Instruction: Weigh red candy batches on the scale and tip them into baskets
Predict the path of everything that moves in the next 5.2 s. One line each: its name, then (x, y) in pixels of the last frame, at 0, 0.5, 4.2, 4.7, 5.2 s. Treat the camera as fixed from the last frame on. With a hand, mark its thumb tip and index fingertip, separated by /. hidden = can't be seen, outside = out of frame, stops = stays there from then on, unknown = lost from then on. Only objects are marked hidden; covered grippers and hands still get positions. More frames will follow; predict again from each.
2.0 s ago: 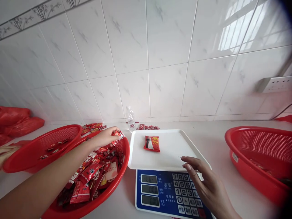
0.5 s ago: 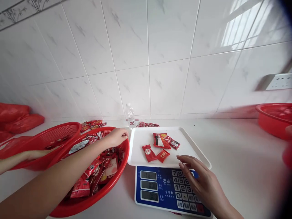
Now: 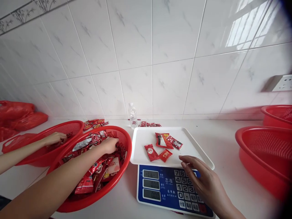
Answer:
left hand: (116, 149)/(118, 147) (142, 134)/(142, 133) unknown
right hand: (183, 163)/(179, 159) (184, 163)/(178, 159) (240, 150)/(231, 142) (215, 158)/(209, 158) (186, 152)/(183, 137)

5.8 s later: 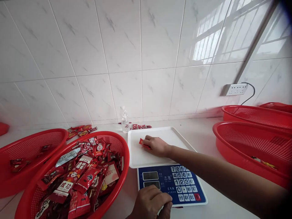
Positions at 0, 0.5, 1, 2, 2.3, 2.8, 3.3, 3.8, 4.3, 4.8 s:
small dark red candy: hidden hidden hidden hidden hidden (124, 133) (159, 148) stops
small dark red candy: hidden hidden hidden hidden hidden (127, 139) (161, 154) (161, 152) (161, 152) (169, 148)
red and black candy packet: hidden hidden hidden hidden hidden hidden hidden hidden (107, 154) (139, 151)
red and white candy packet: hidden hidden hidden hidden hidden hidden hidden hidden (116, 145) (150, 140)
left hand: (169, 200)/(173, 200) (170, 201)/(175, 200) (118, 160)/(125, 160) (118, 172)/(121, 161) (116, 162)/(115, 160) (131, 136)/(126, 134) (131, 136)/(130, 135) (120, 171)/(122, 163) (122, 147)/(121, 147) (153, 142)/(146, 140)

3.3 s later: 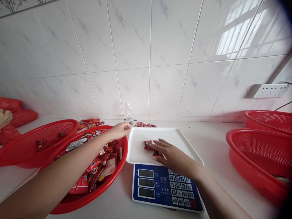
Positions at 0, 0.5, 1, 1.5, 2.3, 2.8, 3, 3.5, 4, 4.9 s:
small dark red candy: (157, 153) (158, 151) (158, 151) (167, 149) (170, 148) (170, 148) (170, 148) (170, 148) (170, 148) (171, 150)
red and black candy packet: hidden hidden (107, 146) (137, 148) (147, 149) (147, 149) (147, 149) (147, 149) (147, 149) (150, 149)
red and white candy packet: hidden hidden (116, 139) (150, 139) (159, 138) stops
small orange-red candy: hidden hidden hidden hidden hidden hidden hidden (117, 137) (145, 137) (149, 138)
left hand: (131, 132)/(131, 131) (118, 163)/(121, 156) (121, 141)/(121, 141) (151, 140)/(146, 138) (144, 134)/(147, 130) (115, 150)/(117, 147) (116, 152)/(117, 150) (118, 135)/(118, 133) (153, 138)/(148, 131) (162, 158)/(157, 134)
right hand: (155, 156)/(149, 146) (161, 154)/(155, 146) (161, 153)/(155, 145) (164, 150)/(161, 151) (167, 147)/(161, 142) (176, 137)/(171, 132) (175, 138)/(170, 133) (172, 139)/(168, 133) (170, 150)/(164, 143) (174, 153)/(164, 140)

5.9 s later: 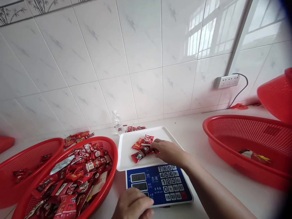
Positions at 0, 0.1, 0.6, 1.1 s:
right hand: (159, 154)/(151, 151) (160, 153)/(152, 152) (137, 167)/(131, 156) (159, 158)/(155, 148)

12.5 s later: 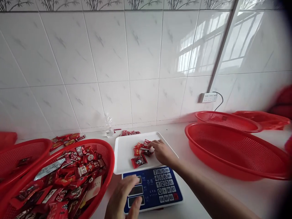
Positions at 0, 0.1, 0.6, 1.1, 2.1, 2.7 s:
red and black candy packet: (139, 161) (139, 161) (139, 161) (139, 161) (136, 151) hidden
small orange-red candy: (137, 152) (137, 152) (137, 152) (137, 152) (135, 148) (141, 147)
left hand: (137, 190)/(139, 175) (137, 181)/(139, 168) (134, 179)/(136, 169) (134, 179)/(136, 169) (134, 180)/(137, 171) (133, 179)/(137, 173)
right hand: (157, 150)/(147, 149) (154, 149)/(147, 150) (160, 141)/(159, 141) (181, 136)/(181, 131) (135, 152)/(136, 150) (185, 127)/(186, 129)

